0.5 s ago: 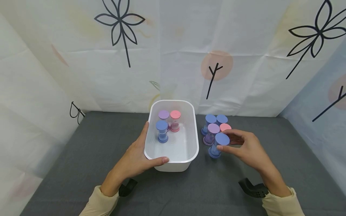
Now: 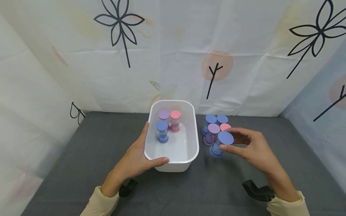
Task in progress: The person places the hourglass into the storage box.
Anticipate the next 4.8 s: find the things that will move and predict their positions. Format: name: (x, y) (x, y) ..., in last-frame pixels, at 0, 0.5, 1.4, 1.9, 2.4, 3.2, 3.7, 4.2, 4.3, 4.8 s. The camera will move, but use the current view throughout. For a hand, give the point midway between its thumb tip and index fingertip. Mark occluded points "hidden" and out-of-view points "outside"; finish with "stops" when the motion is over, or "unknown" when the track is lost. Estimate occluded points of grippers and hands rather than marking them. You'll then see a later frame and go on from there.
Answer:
blue hourglass: (221, 145) (221, 138) (197, 125) (183, 124) (177, 126) (175, 130) stops
right hand: (222, 140) (222, 133) (198, 120) (181, 119) (173, 122) (172, 126) (172, 127) stops

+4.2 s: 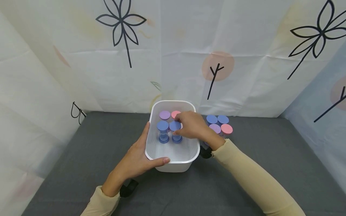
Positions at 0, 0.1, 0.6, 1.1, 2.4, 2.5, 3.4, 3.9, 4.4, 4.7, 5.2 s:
right hand: (174, 129) (173, 129) (173, 129) (172, 127) (203, 128) (207, 126) (229, 121) (230, 127) (226, 131) (225, 132) (228, 131)

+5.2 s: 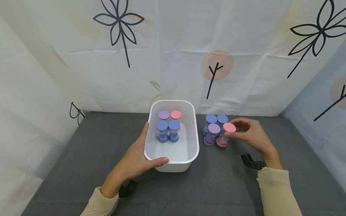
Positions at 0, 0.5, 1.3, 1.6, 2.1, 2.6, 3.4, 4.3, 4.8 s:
pink hourglass: (225, 135) (231, 131) (227, 131) (225, 132) (210, 131) (179, 131) (164, 137) (163, 142) (162, 143)
right hand: (227, 130) (234, 125) (231, 126) (229, 127) (212, 127) (177, 127) (159, 133) (159, 140) (160, 140)

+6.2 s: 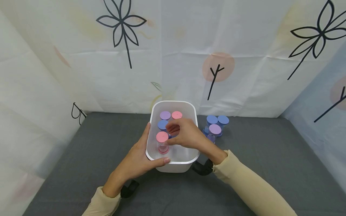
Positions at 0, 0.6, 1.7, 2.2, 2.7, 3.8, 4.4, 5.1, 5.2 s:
right hand: (164, 137) (176, 137) (216, 127) (224, 124) (218, 131) (213, 131) (215, 129) (220, 127) (221, 127)

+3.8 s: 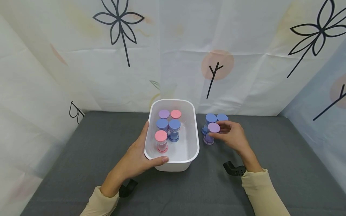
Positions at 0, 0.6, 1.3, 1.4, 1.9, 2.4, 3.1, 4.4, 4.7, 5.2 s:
purple hourglass: (211, 134) (214, 133) (217, 130) (218, 130) (219, 130) (214, 126) (185, 124) (173, 137) (174, 138) (173, 141)
right hand: (212, 130) (214, 128) (219, 126) (220, 125) (224, 126) (218, 121) (184, 119) (172, 138) stops

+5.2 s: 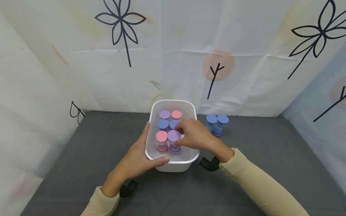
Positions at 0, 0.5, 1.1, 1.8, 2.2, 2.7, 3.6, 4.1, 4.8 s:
right hand: (173, 140) (173, 140) (173, 139) (186, 129) (203, 122) (221, 115) (225, 117) (223, 119) (222, 120)

